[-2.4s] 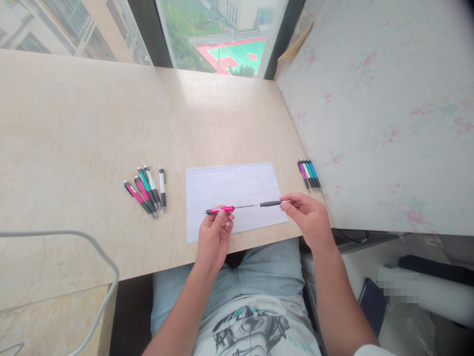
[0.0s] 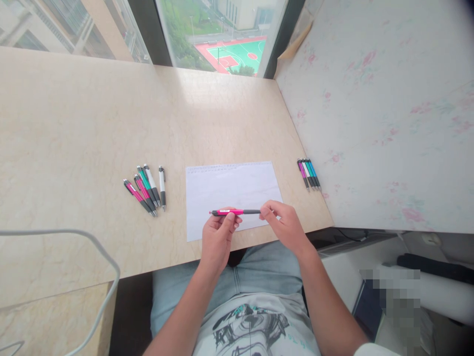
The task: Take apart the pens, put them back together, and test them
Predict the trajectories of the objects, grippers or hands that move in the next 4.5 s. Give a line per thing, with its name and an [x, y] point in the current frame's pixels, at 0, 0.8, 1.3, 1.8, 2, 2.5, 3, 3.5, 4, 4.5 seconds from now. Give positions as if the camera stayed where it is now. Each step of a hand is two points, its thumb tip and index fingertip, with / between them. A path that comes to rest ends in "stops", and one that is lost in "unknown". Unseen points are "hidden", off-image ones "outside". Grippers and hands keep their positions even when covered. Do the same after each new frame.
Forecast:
pink pen barrel: hidden [226, 213] [225, 213] [227, 214] [226, 213] [227, 214] [223, 212] [223, 210] [249, 217] [300, 189]
black grip section of pink pen: [253, 212] [252, 212] [252, 213] [254, 216] [252, 214] [249, 217] [248, 213] [246, 213] [253, 242] [276, 199]
right hand: [263, 208]/[264, 221] [264, 206]/[260, 216] [260, 208]/[266, 227] [265, 205]/[264, 230] [265, 204]/[256, 217] [254, 213]/[257, 231] [257, 213]/[256, 223] [252, 212]/[249, 220] [249, 214]/[241, 211] [315, 174]/[305, 193]

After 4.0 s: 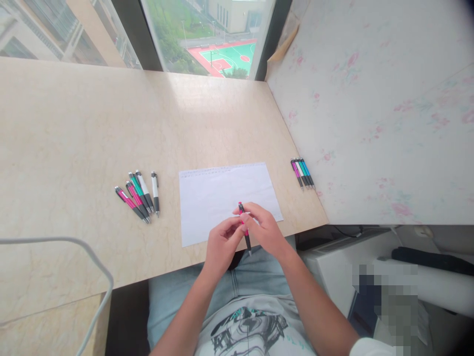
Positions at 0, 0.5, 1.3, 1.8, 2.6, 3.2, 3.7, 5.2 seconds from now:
pink pen barrel: [244, 220] [293, 189] [297, 189] [294, 189] [298, 186] [267, 170] [255, 168] [255, 167]
black grip section of pink pen: [248, 244] [270, 200] [273, 198] [271, 200] [274, 198] [248, 166] [240, 169] [240, 169]
left hand: [247, 226]/[249, 221] [226, 222]/[230, 217] stops
right hand: [243, 216]/[235, 213] [307, 174]/[298, 192] [312, 175]/[306, 191] [312, 174]/[303, 193] [314, 173]/[305, 180] [245, 157]/[243, 164] [235, 161]/[241, 173] [239, 161]/[245, 172]

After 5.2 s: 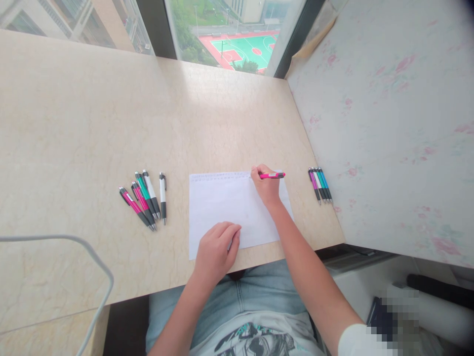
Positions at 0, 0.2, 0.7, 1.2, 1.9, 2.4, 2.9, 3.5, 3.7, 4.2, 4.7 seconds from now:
pink pen barrel: [273, 176] [295, 174] [300, 188] [307, 203] [306, 201] [301, 199] [309, 186] [309, 180] stops
black grip section of pink pen: [256, 176] [271, 172] [297, 211] [306, 227] [295, 226] [297, 225] [307, 206] [313, 192] stops
right hand: [256, 167]/[261, 180] [276, 159]/[268, 172] [299, 187]/[288, 192] [305, 200]/[306, 189] [303, 200]/[308, 189] [297, 199]/[294, 191] [306, 195]/[306, 182] [309, 187]/[310, 184] [311, 190]/[310, 189] stops

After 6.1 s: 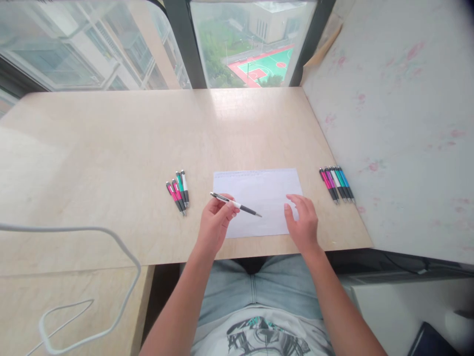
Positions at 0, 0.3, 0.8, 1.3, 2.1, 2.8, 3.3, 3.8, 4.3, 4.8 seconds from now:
white pen barrel: [226, 201] [246, 211] [248, 209] [248, 213] [241, 211] stops
black grip section of white pen: [250, 211] [269, 210] [271, 208] [273, 213] [265, 212] stops
left hand: [233, 204]/[233, 200] [252, 214]/[251, 209] [246, 209]/[249, 207] [248, 210]/[250, 209] [241, 208]/[244, 208] [239, 209]/[243, 209] [240, 209]/[242, 209] [243, 210]/[245, 210] stops
right hand: [287, 206]/[285, 198] [278, 207]/[268, 209] [284, 202]/[272, 207] [283, 204]/[275, 216] [272, 214]/[269, 213] [274, 216]/[270, 214] [273, 218]/[269, 216] [274, 213]/[271, 216] [273, 215]/[273, 219] [276, 209]/[276, 223]

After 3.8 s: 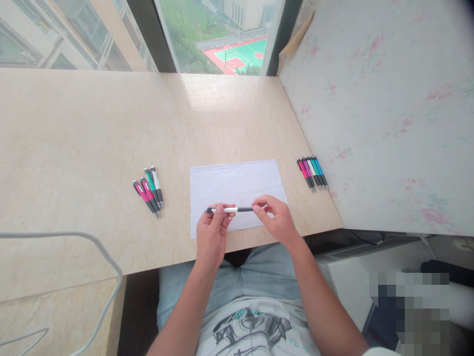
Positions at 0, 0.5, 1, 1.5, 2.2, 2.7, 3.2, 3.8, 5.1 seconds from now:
left hand: [222, 207]/[226, 206] [220, 206]/[223, 205] [223, 206]/[227, 206] [224, 208]/[226, 205] [225, 207]/[227, 206] [233, 214]/[235, 207] [229, 206]/[232, 207] [222, 206]/[225, 204] [223, 206]/[226, 205]
right hand: [255, 207]/[252, 210] [254, 208]/[254, 213] [256, 202]/[257, 217] [255, 200]/[255, 217] [251, 207]/[248, 211] [258, 197]/[247, 203] [253, 203]/[245, 207] [252, 204]/[250, 203] [247, 211]/[246, 204]

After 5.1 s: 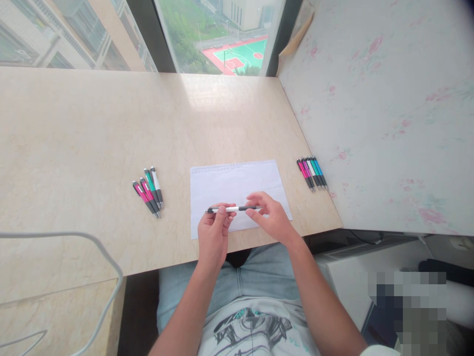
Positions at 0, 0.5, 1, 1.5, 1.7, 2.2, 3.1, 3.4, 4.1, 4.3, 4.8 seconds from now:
black grip section of white pen: [249, 208] [249, 207] [250, 209] [249, 210] [251, 208] [249, 209] [250, 209] [249, 209] [268, 205] [265, 206] [276, 202]
left hand: [224, 207]/[227, 205] [224, 207]/[227, 205] [228, 209]/[228, 203] [230, 209]/[229, 205] [236, 212]/[232, 202] [230, 210]/[227, 208] [235, 214]/[229, 203] [230, 210]/[229, 211] [233, 210]/[231, 206] [233, 210]/[231, 208] [227, 212]/[227, 208]
right hand: [248, 211]/[246, 204] [251, 207]/[248, 209] [249, 208]/[248, 209] [247, 213]/[247, 210] [253, 204]/[251, 212] [248, 212]/[248, 209] [252, 208]/[250, 211] [251, 212]/[250, 213] [264, 206]/[265, 206] [260, 210]/[262, 209] [273, 203]/[274, 201]

